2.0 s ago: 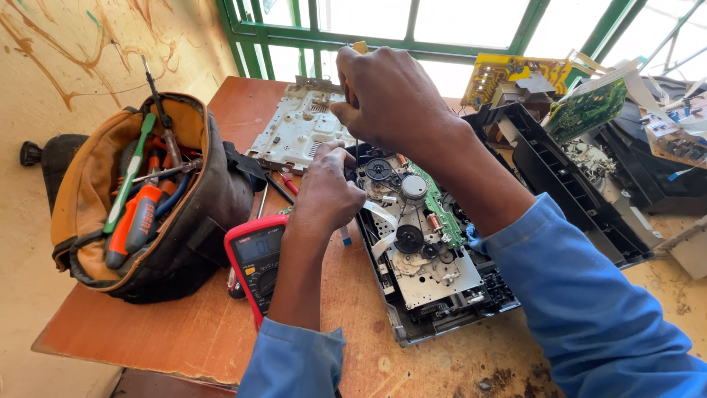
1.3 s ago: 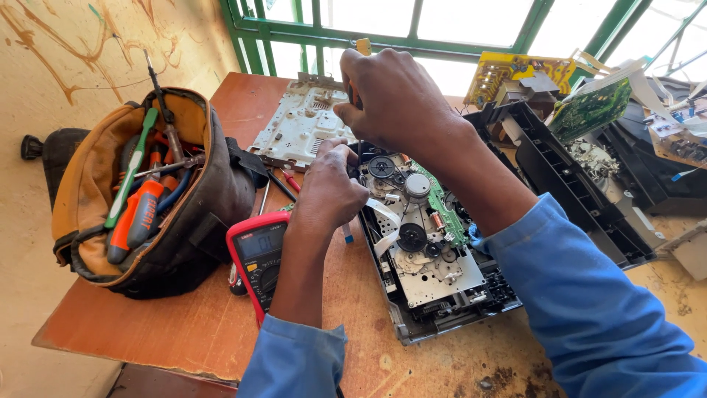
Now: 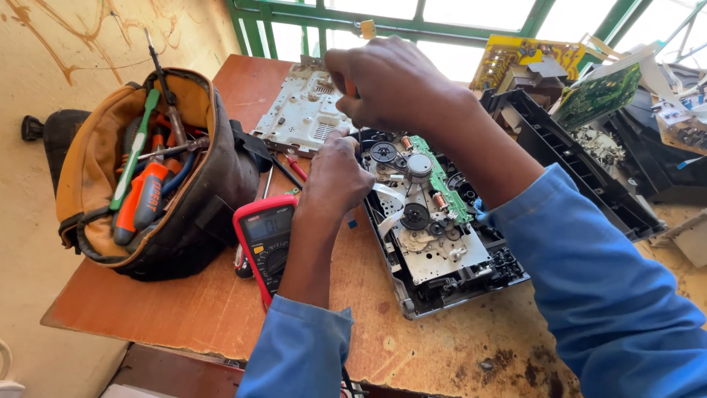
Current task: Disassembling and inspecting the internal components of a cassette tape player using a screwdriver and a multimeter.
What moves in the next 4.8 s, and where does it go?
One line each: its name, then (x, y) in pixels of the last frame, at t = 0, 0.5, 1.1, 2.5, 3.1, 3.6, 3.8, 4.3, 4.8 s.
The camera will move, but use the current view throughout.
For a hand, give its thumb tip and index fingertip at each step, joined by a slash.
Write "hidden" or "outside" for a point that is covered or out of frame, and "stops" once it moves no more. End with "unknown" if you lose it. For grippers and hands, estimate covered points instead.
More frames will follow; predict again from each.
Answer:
orange and black screwdriver: (351, 91) (359, 92) (361, 94) (377, 85) (378, 84) (381, 83) (381, 82) (369, 87) (360, 96)
left hand: (367, 175)/(361, 159) (367, 177)/(362, 147) (352, 163)/(363, 161) (392, 176)/(368, 148) (392, 177)/(367, 149) (392, 176)/(368, 148) (391, 177)/(368, 149) (389, 174)/(364, 147) (385, 174)/(355, 150)
right hand: (346, 104)/(347, 92) (366, 107)/(351, 95) (363, 107)/(350, 88) (370, 107)/(369, 82) (366, 104)/(371, 82) (369, 98)/(373, 80) (370, 99)/(375, 80) (350, 106)/(374, 87) (368, 115)/(354, 101)

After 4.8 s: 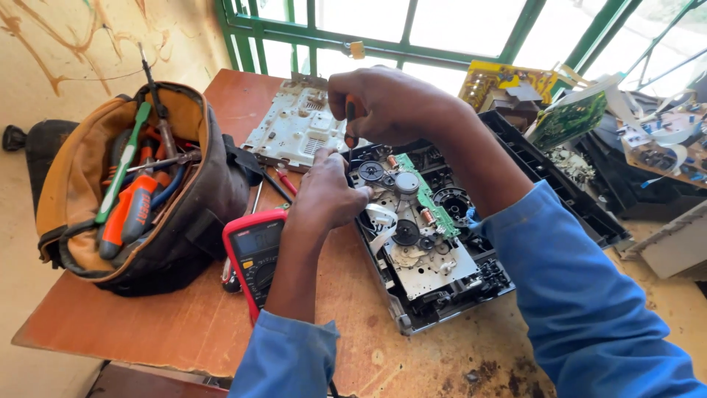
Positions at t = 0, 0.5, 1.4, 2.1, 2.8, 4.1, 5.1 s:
orange and black screwdriver: (350, 115) (350, 107) (369, 104) (385, 109) (389, 121) (401, 126) (692, 128)
left hand: (373, 190)/(344, 166) (356, 188)/(349, 173) (351, 167)/(347, 161) (359, 164)/(356, 161) (361, 161)/(358, 160) (355, 162)/(355, 165) (349, 152)/(343, 154)
right hand: (358, 133)/(345, 119) (353, 126)/(342, 107) (328, 105)/(376, 96) (368, 127)/(385, 96) (377, 142)/(390, 110) (416, 144)/(391, 129) (667, 129)/(697, 129)

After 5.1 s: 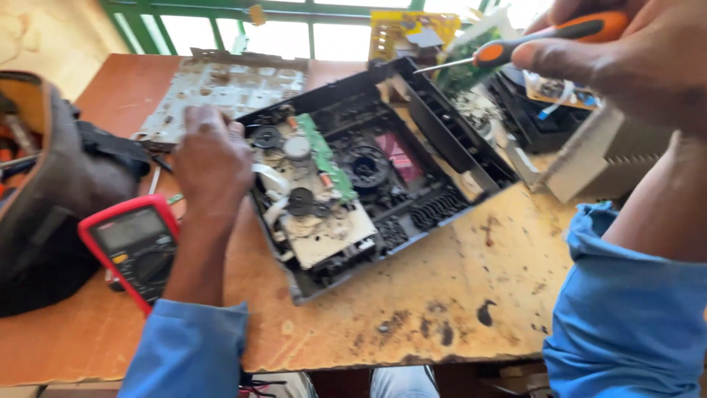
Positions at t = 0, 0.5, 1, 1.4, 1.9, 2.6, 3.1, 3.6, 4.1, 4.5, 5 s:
orange and black screwdriver: (536, 42) (559, 40) (576, 39) (556, 27) (307, 239) (299, 237) (300, 235) (293, 285) (291, 278) (303, 246) (300, 255)
black cassette player chassis with tape mechanism: (362, 175) (354, 166) (354, 166) (354, 166) (354, 166) (332, 166) (332, 169) (336, 167) (332, 165) (329, 173) (326, 182)
left hand: (235, 124)/(230, 127) (419, 179)/(421, 184) (511, 233)/(512, 237) (509, 294)/(515, 297) (308, 309)/(247, 278) (323, 300)/(273, 269) (330, 300)/(274, 271) stops

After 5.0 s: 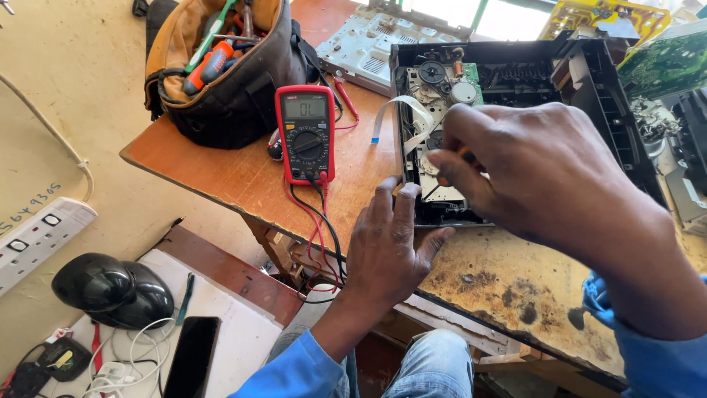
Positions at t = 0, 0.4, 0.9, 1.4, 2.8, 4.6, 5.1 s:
black cassette player chassis with tape mechanism: (497, 119) (500, 118) (499, 118) (508, 118) (508, 119) (506, 136) (506, 136)
left hand: (451, 229)/(416, 187) (451, 228)/(416, 187) (452, 227)/(414, 185) (425, 213)/(423, 180) (420, 200)/(426, 179) (626, 267)/(635, 265) (653, 262)/(658, 255)
right hand: (432, 165)/(458, 151) (436, 161)/(480, 149) (461, 178)/(449, 163) (467, 179)/(453, 142) (419, 188)/(456, 135) unknown

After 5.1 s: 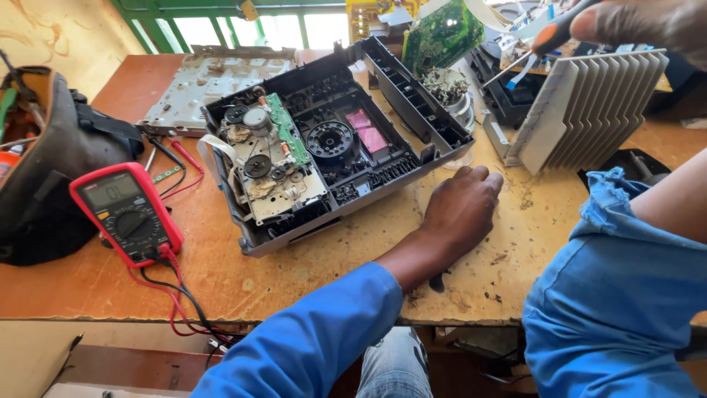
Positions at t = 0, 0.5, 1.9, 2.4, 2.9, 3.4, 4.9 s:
orange and black screwdriver: hidden (476, 19) (250, 19) (260, 6) (272, 6) (275, 13) (267, 44)
black cassette player chassis with tape mechanism: (329, 144) (329, 144) (313, 148) (312, 153) (312, 151) (310, 147) (319, 161)
left hand: (490, 203)/(493, 195) (414, 225)/(438, 230) (208, 107)/(219, 86) (209, 103)/(204, 84) (199, 98)/(199, 84) (196, 97)/(196, 88) (207, 104)/(203, 101)

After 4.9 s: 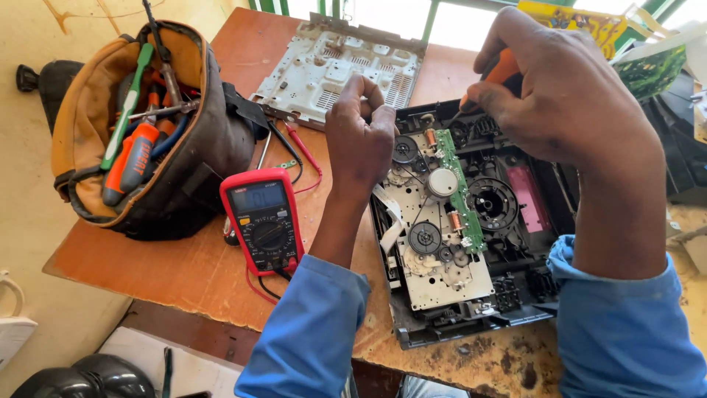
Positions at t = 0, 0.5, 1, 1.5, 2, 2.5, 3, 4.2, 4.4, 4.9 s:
orange and black screwdriver: (494, 75) (491, 74) (482, 66) (461, 82) (450, 85) (447, 82) (445, 86) (448, 64) (461, 54) (505, 51)
left hand: (378, 116)/(379, 114) (377, 116)/(378, 116) (370, 114)/(373, 116) (365, 121)/(371, 119) (363, 121)/(367, 122) (362, 121)/(365, 124) (365, 111)/(369, 122) (372, 115)/(373, 119) (372, 116)/(375, 117) (386, 112)/(382, 110)
right hand: (478, 95)/(487, 74) (471, 72)/(489, 79) (466, 61)/(486, 64) (445, 65)/(475, 69) (430, 61)/(475, 68) (422, 44)/(476, 58) (418, 51)/(476, 69) (447, 86)/(438, 66) (421, 59)/(469, 58) (460, 42)/(507, 46)

